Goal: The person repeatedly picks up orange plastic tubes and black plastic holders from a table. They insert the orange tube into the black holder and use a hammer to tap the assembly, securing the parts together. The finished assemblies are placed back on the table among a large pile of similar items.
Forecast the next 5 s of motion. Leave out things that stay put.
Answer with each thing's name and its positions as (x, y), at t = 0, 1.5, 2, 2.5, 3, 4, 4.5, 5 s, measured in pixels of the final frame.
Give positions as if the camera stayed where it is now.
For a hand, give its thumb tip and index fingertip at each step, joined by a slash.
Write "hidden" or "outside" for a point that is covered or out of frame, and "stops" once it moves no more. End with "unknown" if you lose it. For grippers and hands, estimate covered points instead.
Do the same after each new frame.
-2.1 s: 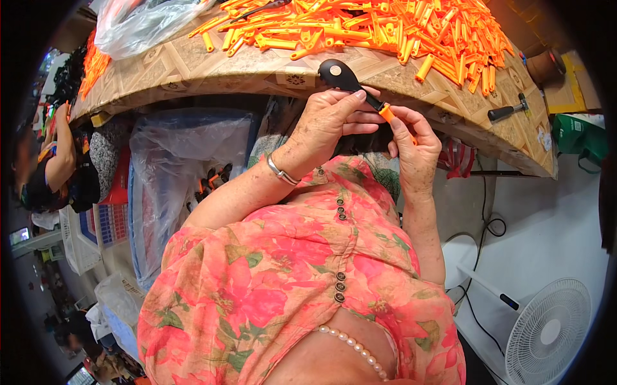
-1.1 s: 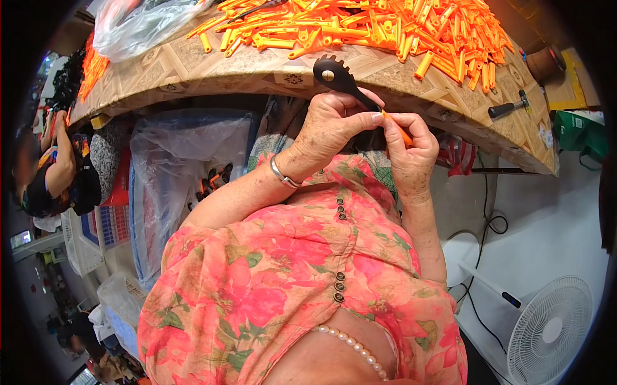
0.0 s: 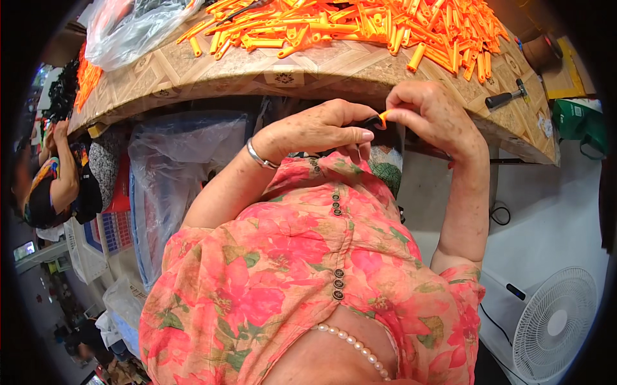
black pasta spoon head: (362, 123) (352, 121) (348, 121) (348, 120) (347, 119) (352, 121) (353, 130) (346, 137)
orange handle half: (384, 118) (356, 65) (354, 61) (352, 61) (351, 59) (372, 65) (370, 65) (364, 71)
small hammer with black grip: (505, 97) (470, 99) (389, 103) (390, 95) (386, 103) (522, 113) (506, 103) (506, 103)
left hand: (374, 137)/(379, 137) (361, 86)/(371, 97) (359, 84)/(371, 93) (358, 83)/(370, 93) (356, 82)/(369, 91) (362, 86)/(374, 95) (374, 92)/(377, 94) (366, 95)/(373, 95)
right hand: (392, 118)/(398, 113) (468, 137)/(477, 117) (415, 145)/(412, 113) (415, 140)/(411, 108) (409, 143)/(406, 111) (508, 120)/(524, 116) (440, 68)/(444, 57) (444, 55)/(446, 37)

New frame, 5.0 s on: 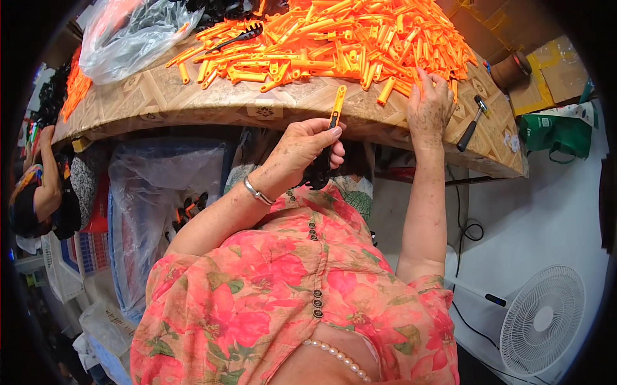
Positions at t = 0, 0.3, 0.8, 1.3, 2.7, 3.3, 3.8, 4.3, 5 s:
black pasta spoon head: (320, 167) (317, 168) (316, 174) (306, 185) (326, 119) (313, 122) (314, 126) (311, 143) (313, 160)
orange handle half: (337, 106) (336, 108) (351, 121) hidden (371, 146) (363, 146) (373, 162) (375, 165) hidden
orange handle half: hidden hidden (369, 131) (354, 149) (371, 154) (370, 159) (372, 168) (373, 170) (344, 117)
left hand: (339, 129)/(345, 128) (338, 130)/(344, 130) (343, 147)/(349, 141) (346, 157)/(349, 162) (355, 149)/(365, 136) (355, 155)/(356, 137) (353, 162)/(357, 145) (355, 169)/(367, 137) (336, 130)/(345, 130)
right hand: (412, 87)/(415, 70) (401, 78)/(407, 71) (390, 128)/(379, 121) (366, 147)/(361, 135) (366, 160)/(374, 142) (364, 158)/(370, 143) (360, 163)/(366, 162) (363, 171)/(374, 165) (356, 119)/(351, 105)

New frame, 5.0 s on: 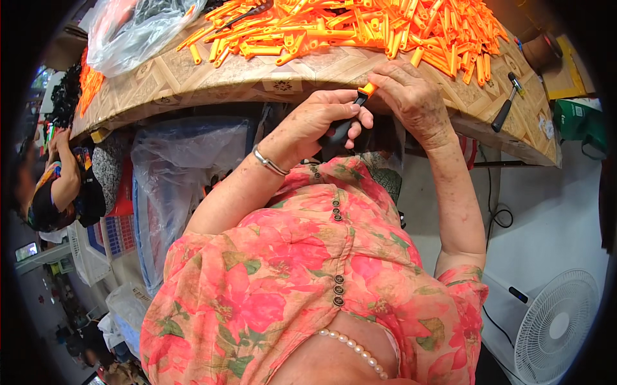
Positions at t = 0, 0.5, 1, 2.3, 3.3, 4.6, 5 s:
black pasta spoon head: (337, 135) (340, 135) (348, 131) (345, 131) (347, 127) (350, 123) (351, 123)
orange handle half: (369, 89) (372, 74) (371, 73) (366, 68) (365, 63) stops
small hammer with black grip: (506, 106) (514, 96) (509, 94) (407, 90) (388, 111) (391, 103) (382, 106)
right hand: (383, 92)/(376, 76) (484, 96)/(501, 90) (500, 116)/(504, 103) (414, 128)/(412, 93) (408, 150)/(403, 114) (407, 147)/(403, 109) (403, 144)/(398, 106)

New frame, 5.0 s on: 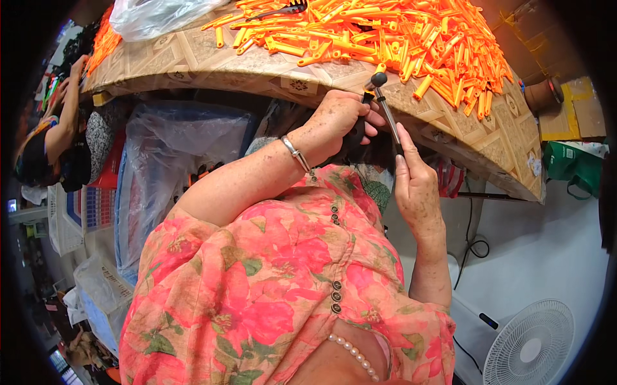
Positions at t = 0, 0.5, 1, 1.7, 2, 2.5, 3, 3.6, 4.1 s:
black pasta spoon head: (355, 133) (354, 134) (339, 139) (344, 128) (271, 134) (177, 159) hidden hidden hidden
orange handle half: (376, 77) (375, 79) (382, 88) (363, 79) (271, 81) hidden hidden hidden hidden
small hammer with black grip: (390, 121) (416, 119) (420, 126) (385, 118) (498, 131) (507, 137) (500, 131) stops
black pasta spoon head: (286, 10) (286, 10) (286, 10) (286, 10) (286, 10) (286, 10) (285, 8) outside (351, 93)
left hand: (370, 106)/(378, 111) (369, 105)/(376, 109) (357, 108)/(372, 113) (353, 99)/(364, 107) (269, 106)/(281, 105) (168, 151)/(175, 152) (252, 10)/outside (309, 12)/(306, 10) (357, 102)/(360, 103)
right hand: (401, 160)/(402, 125) (415, 159)/(422, 126) (416, 163)/(425, 134) (395, 155)/(397, 122) (477, 153)/(489, 138) (493, 135)/(507, 130) (483, 128)/(506, 124) (462, 134)/(476, 120) (388, 126)/(383, 116)

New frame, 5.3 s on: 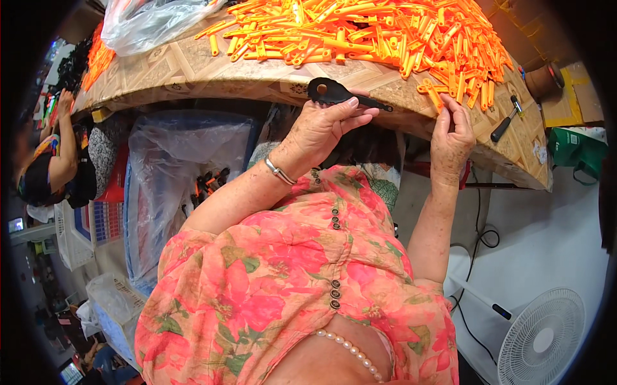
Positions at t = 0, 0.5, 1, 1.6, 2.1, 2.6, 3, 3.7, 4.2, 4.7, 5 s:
black pasta spoon head: (337, 94) (343, 111) (340, 94) (346, 82) (343, 89) (347, 94) (346, 99) (371, 140) (353, 137) (350, 138) (339, 143)
orange handle half: (434, 96) (388, 104) (399, 130) (397, 137) (392, 137) (396, 142) (392, 138) (393, 136) (373, 89) (368, 96) (367, 96)
left hand: (353, 100)/(362, 92) (376, 116)/(379, 106) (370, 116)/(373, 96) (366, 110)/(372, 103) (370, 117)/(376, 111) (384, 135)/(386, 127) (378, 133)/(386, 126) (375, 150)/(373, 151) (368, 104)/(376, 131) (360, 90)/(382, 119) (358, 87)/(376, 126)
right hand: (446, 108)/(446, 95) (400, 120)/(398, 102) (404, 130)/(401, 118) (388, 135)/(390, 117) (384, 132)/(385, 119) (385, 136)/(388, 133) (388, 141)/(389, 139) (397, 135)/(401, 131) (377, 90)/(375, 83) (375, 100)/(367, 91) (376, 105)/(365, 94)

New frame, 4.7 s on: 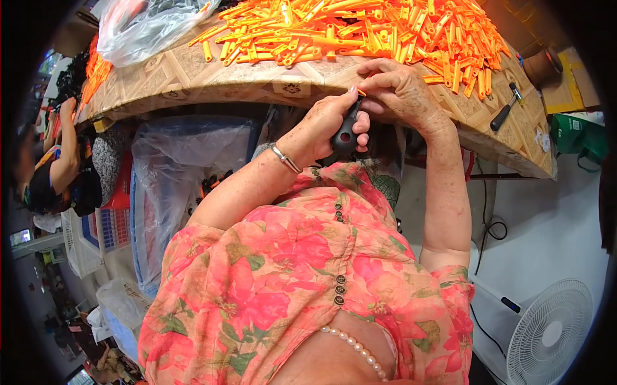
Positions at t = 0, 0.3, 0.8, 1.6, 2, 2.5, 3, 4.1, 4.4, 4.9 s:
black pasta spoon head: (346, 135) (336, 140) (339, 152) (330, 165) hidden hidden hidden (325, 166) stops
orange handle half: (362, 91) (360, 91) (378, 125) (379, 146) (390, 145) (394, 143) (391, 145) (381, 150) (386, 154) (381, 157)
left hand: (353, 85)/(377, 114) (350, 83)/(371, 121) (369, 114)/(370, 150) (375, 155)/(371, 164) (375, 158)/(366, 156) (375, 150)/(361, 138) (376, 152)/(363, 138) (372, 157)/(366, 169) (371, 161)/(365, 172) (371, 165)/(365, 172)
right hand: (369, 95)/(360, 86) (370, 99)/(359, 89) (386, 130)/(379, 115) (389, 145)/(388, 136) (383, 147)/(385, 140) (386, 142)/(392, 137) (387, 144)/(388, 134) (385, 157)/(380, 142) (385, 161)/(383, 143) (384, 164)/(379, 148)

